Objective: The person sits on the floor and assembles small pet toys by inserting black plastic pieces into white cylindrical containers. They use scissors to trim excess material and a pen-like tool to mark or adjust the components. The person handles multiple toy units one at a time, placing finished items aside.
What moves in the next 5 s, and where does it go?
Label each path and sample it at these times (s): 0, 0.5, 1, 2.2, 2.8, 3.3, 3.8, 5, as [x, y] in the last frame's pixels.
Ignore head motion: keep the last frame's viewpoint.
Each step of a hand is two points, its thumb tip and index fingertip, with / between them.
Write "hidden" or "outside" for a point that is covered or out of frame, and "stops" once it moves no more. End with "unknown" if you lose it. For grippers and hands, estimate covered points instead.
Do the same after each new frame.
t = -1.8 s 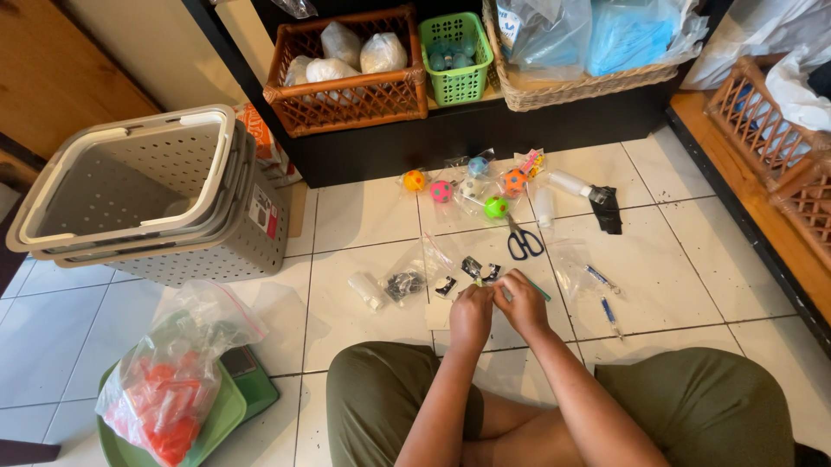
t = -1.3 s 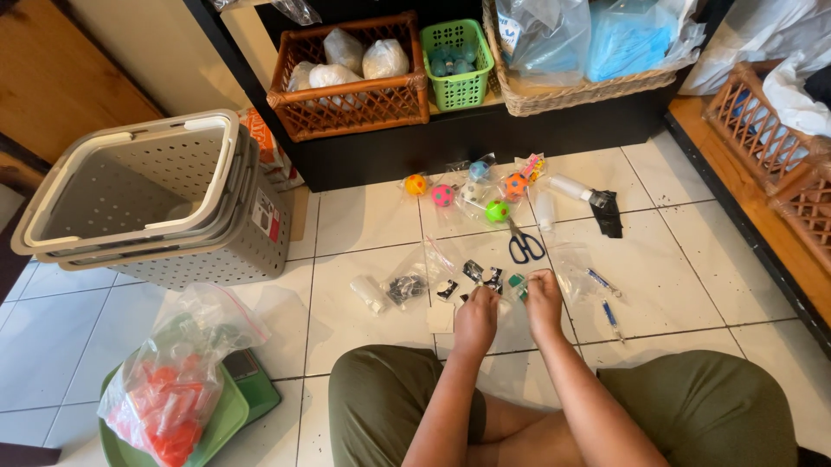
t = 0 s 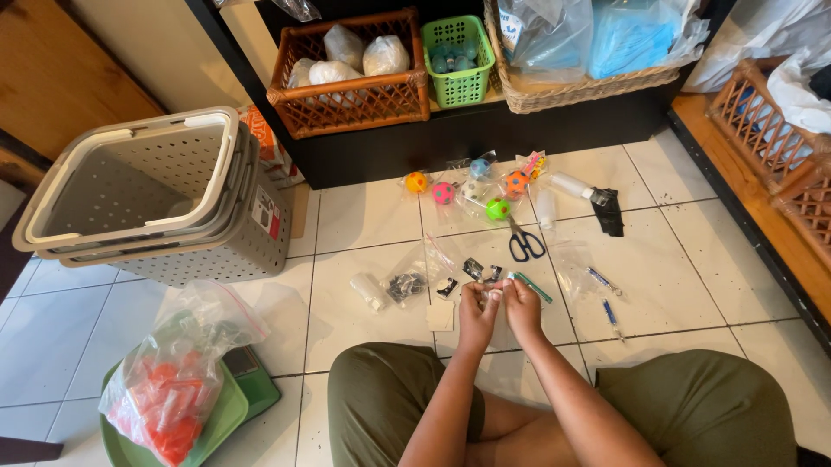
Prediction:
white plastic bottle in clear wrap: [493, 306] [494, 323] [495, 325] [481, 324] [443, 314] [407, 311] [373, 308] [373, 308]
green toy ball in clear wrap: [497, 209] [497, 209] [497, 209] [497, 209] [497, 209] [497, 209] [497, 209] [449, 273]
left hand: [494, 292]/[487, 291] [483, 295]/[482, 296] [481, 293]/[484, 290] [472, 294]/[475, 301] [435, 284]/[422, 282] [382, 285]/[373, 277] [404, 263]/[395, 249] [433, 258]/[441, 258]
right hand: [507, 281]/[497, 287] [498, 285]/[489, 285] [491, 293]/[481, 285] [495, 298]/[498, 301] [485, 299]/[486, 299] [488, 297]/[488, 299] [485, 218]/[510, 192] [501, 275]/[499, 265]

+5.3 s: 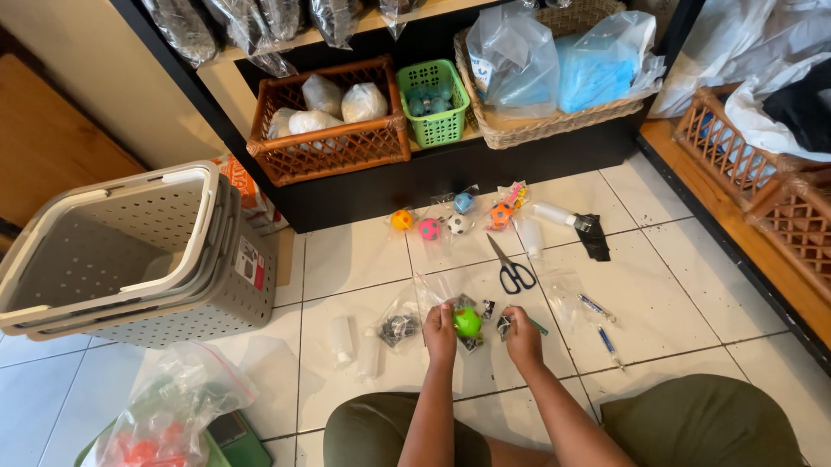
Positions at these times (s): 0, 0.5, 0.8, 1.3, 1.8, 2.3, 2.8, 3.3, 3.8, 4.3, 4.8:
white plastic bottle in clear wrap: [531, 235] [531, 235] [528, 234] [522, 240] [512, 317] [506, 333] [519, 343] [514, 343] [504, 340] [498, 339] [507, 350]
green toy ball in clear wrap: [466, 322] [476, 298] [472, 274] stops
left hand: [444, 305]/[453, 303] [452, 287]/[457, 287] [463, 295]/[455, 285] [479, 296]/[445, 270] [523, 331]/[502, 310] [519, 343]/[500, 327] [516, 360]/[516, 325] [510, 342]/[506, 331] [491, 333]/[491, 333] [490, 333]/[488, 336] [499, 337]/[499, 335]
right hand: [512, 318]/[506, 312] [522, 271]/[547, 260] [525, 255]/[544, 252] [527, 255]/[534, 264] [538, 294]/[529, 314] [525, 312]/[522, 313] [525, 326]/[519, 327] [523, 321]/[517, 328] [517, 321]/[520, 317] [512, 327]/[513, 322] [507, 335]/[502, 324]

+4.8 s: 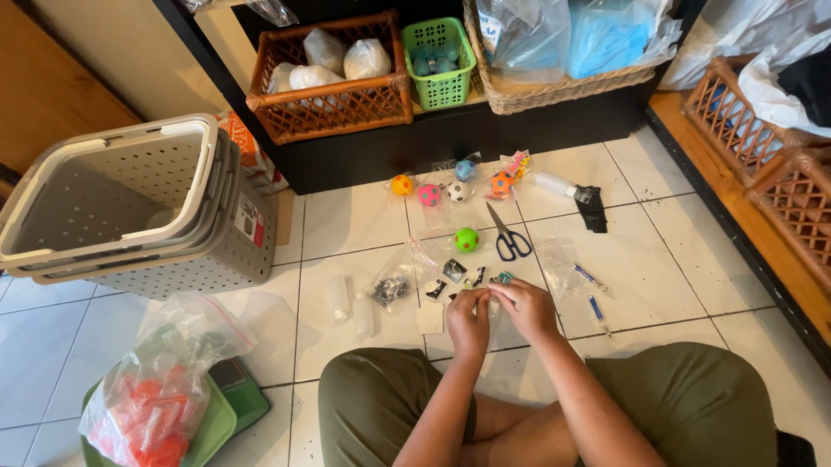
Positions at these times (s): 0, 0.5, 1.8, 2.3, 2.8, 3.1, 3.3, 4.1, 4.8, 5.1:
white plastic bottle in clear wrap: [493, 307] [499, 301] [484, 305] [490, 306] [488, 325] [488, 331] [483, 329] [481, 312] [478, 303] [477, 306]
left hand: [487, 295]/[487, 293] [490, 301]/[495, 293] [477, 299]/[474, 304] [490, 299]/[469, 279] [477, 299]/[482, 294] [483, 307]/[478, 304] [479, 306]/[473, 305] [473, 302]/[467, 303] [472, 297]/[466, 300] [467, 299]/[461, 305]
right hand: [495, 294]/[491, 284] [498, 290]/[499, 285] [479, 305]/[483, 289] [492, 289]/[492, 298] [482, 296]/[482, 300] [483, 302]/[484, 307] [485, 297]/[484, 302] [478, 302]/[480, 297] [482, 291]/[484, 293] [479, 294]/[477, 298]

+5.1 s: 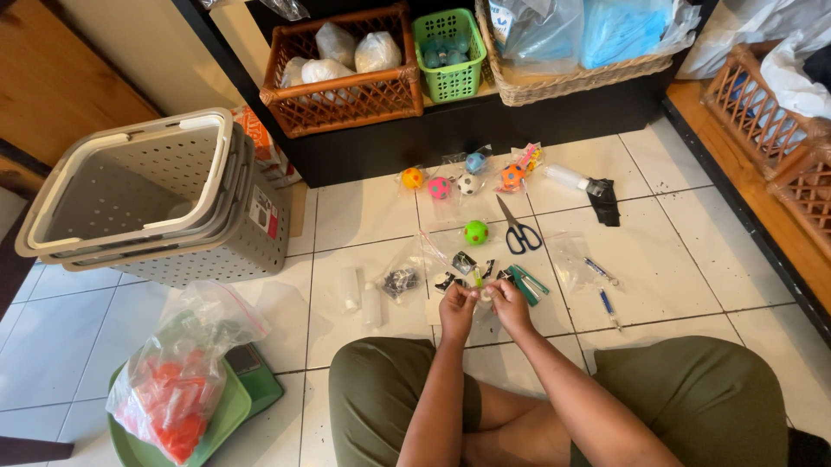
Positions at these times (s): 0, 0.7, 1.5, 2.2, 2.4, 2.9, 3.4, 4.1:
white plastic bottle in clear wrap: [486, 298] [485, 306] [483, 324] [478, 275] [475, 272] [475, 272] [464, 269] [361, 286]
left hand: [476, 292]/[470, 297] [477, 298]/[474, 304] [471, 312]/[473, 320] [471, 293]/[466, 297] [468, 291]/[467, 286] [465, 286]/[471, 289] [450, 287]/[466, 293] [374, 299]/[366, 304]
right hand: [487, 287]/[486, 291] [488, 291]/[493, 304] [489, 306]/[488, 309] [492, 289]/[479, 288] [491, 287]/[476, 288] [481, 295]/[482, 300] [487, 291]/[481, 298] [492, 303]/[479, 295]

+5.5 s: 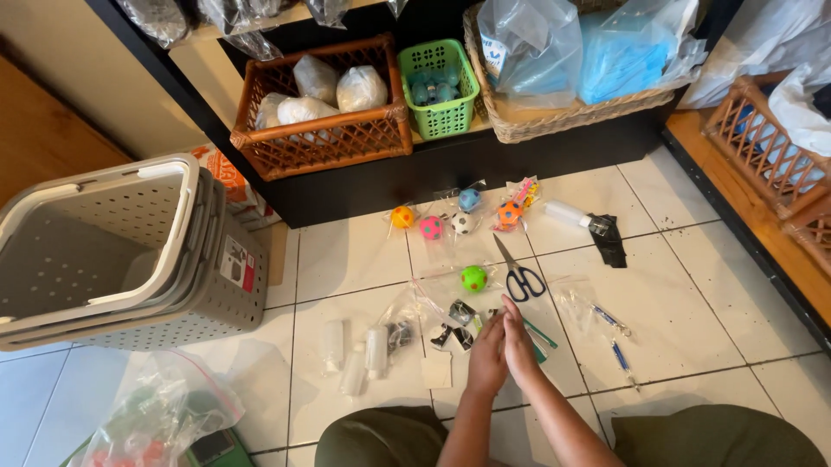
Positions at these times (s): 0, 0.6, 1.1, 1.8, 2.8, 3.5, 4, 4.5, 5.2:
white plastic bottle in clear wrap: [566, 214] [566, 214] [566, 223] [494, 340] [506, 356] [497, 360] [495, 361] [502, 361] [509, 358]
left hand: [508, 340]/[508, 317] [498, 331]/[500, 312] [496, 332]/[497, 315] [510, 365]/[484, 339] [507, 369]/[499, 353] [484, 362]/[485, 362] [482, 358]/[482, 363] [487, 363]/[485, 362] [497, 373]/[498, 361]
right hand: [509, 314]/[503, 297] [564, 228]/[575, 193] [563, 237]/[582, 226] [534, 342]/[527, 320] [524, 344]/[513, 345] [510, 345]/[514, 346] [508, 358]/[497, 352] [498, 366]/[496, 358] [504, 359]/[504, 356]

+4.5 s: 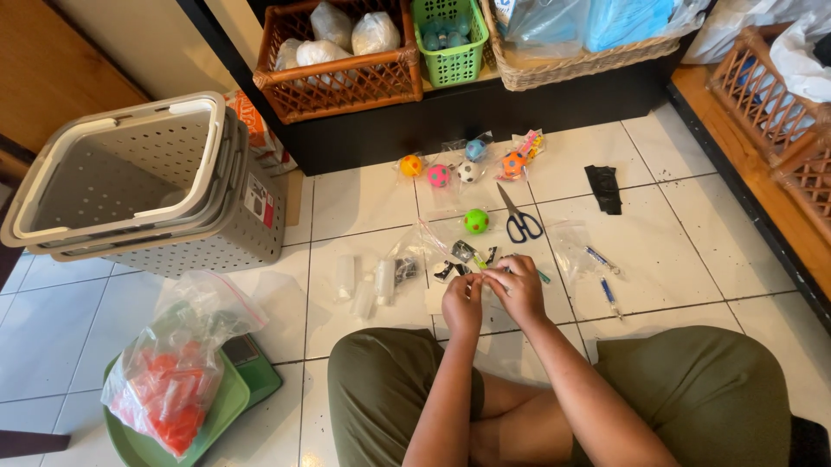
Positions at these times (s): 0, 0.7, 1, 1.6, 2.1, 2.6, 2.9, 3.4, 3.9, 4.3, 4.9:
left hand: [478, 280]/[477, 279] [486, 286]/[487, 276] [482, 283]/[484, 275] [489, 288]/[489, 279] [481, 283]/[481, 276] [488, 287]/[488, 280] [491, 288]/[494, 279] [485, 288]/[487, 279] [462, 278]/[454, 266] [478, 283]/[469, 262] [467, 282]/[473, 271]
right hand: [487, 279]/[486, 271] [493, 275]/[493, 271] [489, 280]/[486, 272] [492, 275]/[492, 274] [488, 278]/[489, 266] [491, 275]/[491, 272] [499, 274]/[503, 274] [539, 254]/[541, 258] [478, 286]/[486, 263] [477, 288]/[485, 257] [489, 277]/[478, 272]

